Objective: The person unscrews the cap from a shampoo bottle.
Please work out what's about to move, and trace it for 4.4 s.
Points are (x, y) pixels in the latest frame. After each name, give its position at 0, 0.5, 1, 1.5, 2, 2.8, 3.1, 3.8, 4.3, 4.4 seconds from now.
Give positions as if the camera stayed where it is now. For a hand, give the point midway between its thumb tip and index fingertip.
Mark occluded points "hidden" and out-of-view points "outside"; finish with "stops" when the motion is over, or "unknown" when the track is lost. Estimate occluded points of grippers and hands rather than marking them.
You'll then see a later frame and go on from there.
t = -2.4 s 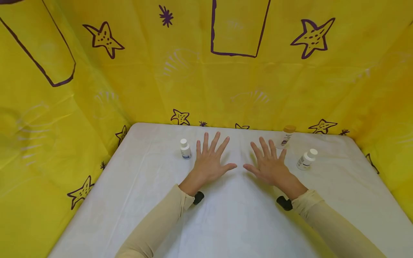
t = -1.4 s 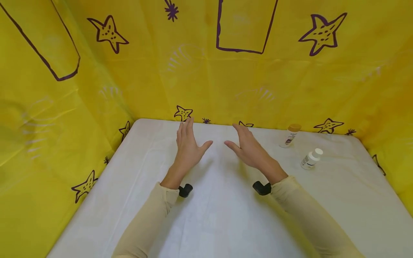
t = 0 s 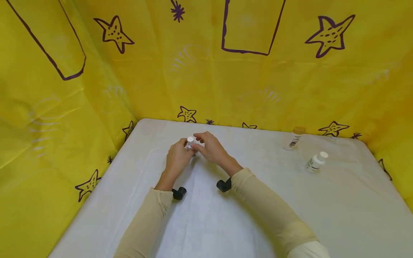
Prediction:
small white bottle with blue label: (190, 145) (191, 146) (201, 144) (216, 143) (233, 145) (246, 146) (249, 146) stops
white screw cap: (190, 140) (192, 141) (204, 138) (221, 136) (238, 138) (253, 139) (255, 139) stops
left hand: (190, 145) (190, 146) (202, 145) (219, 145) (237, 148) (249, 150) (252, 151) (255, 149) stops
right hand: (190, 141) (188, 143) (200, 139) (217, 137) (234, 140) (248, 142) (250, 141) (253, 137) (256, 138) (257, 140)

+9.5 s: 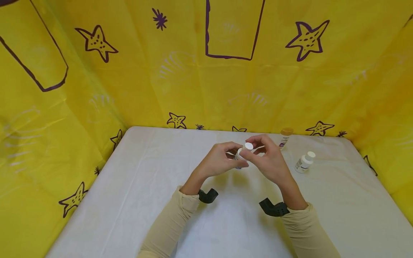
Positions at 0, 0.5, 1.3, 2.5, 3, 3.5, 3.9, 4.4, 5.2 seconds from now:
small white bottle with blue label: (240, 156) (241, 155) (203, 127) (176, 137) (176, 138) (176, 139) (179, 144) stops
white screw cap: (248, 146) (251, 145) (227, 135) (193, 148) (192, 151) stops
left hand: (247, 159) (245, 158) (207, 126) (177, 136) (177, 138) (177, 138) (172, 128) (192, 123) (232, 134)
right hand: (243, 147) (245, 145) (222, 136) (189, 151) (188, 154) (188, 155) (197, 148) (224, 139) (261, 138)

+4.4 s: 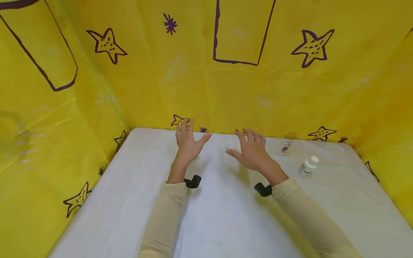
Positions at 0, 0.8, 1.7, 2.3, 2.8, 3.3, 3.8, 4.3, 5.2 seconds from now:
small white bottle with dark print: (308, 168) (308, 168) (308, 168) (302, 163) (310, 165) (308, 164) (299, 161) (281, 154) (248, 149)
white screw cap: (314, 160) (314, 160) hidden hidden (315, 159) (315, 159) (305, 154) (288, 147) (253, 142)
left hand: (198, 125) (237, 136) (286, 152) (308, 162) (313, 165) (311, 165) (305, 163) (288, 156) (254, 151)
right hand: (229, 141) (266, 141) (309, 147) (313, 152) (312, 159) (311, 158) (303, 154) (285, 147) (250, 144)

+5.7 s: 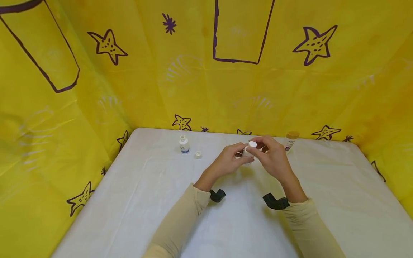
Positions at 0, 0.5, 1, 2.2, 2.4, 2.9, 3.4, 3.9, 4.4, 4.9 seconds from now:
left hand: (253, 155) (253, 160) (248, 160) (250, 161) (250, 160) (251, 163) (250, 164) (249, 162) stops

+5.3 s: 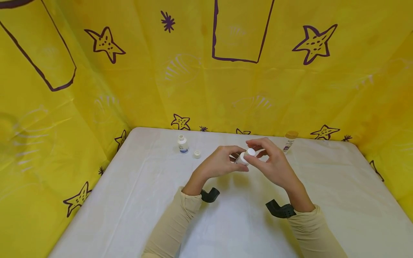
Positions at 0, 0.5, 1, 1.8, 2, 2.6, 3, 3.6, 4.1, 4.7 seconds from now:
small white bottle with dark print: (243, 158) (243, 159) (241, 157) (242, 158) (242, 158) (241, 158) (242, 159) (242, 158) (224, 141) (180, 134)
white screw cap: (251, 152) (252, 152) (250, 150) (252, 151) (252, 151) (254, 152) (255, 152) (255, 151) (255, 149) (212, 156)
left hand: (248, 164) (248, 164) (246, 162) (247, 163) (247, 163) (247, 164) (247, 164) (246, 164) (227, 143) (181, 134)
right hand: (245, 151) (246, 155) (244, 151) (245, 152) (246, 150) (247, 153) (248, 150) (250, 153) (251, 151) (207, 156)

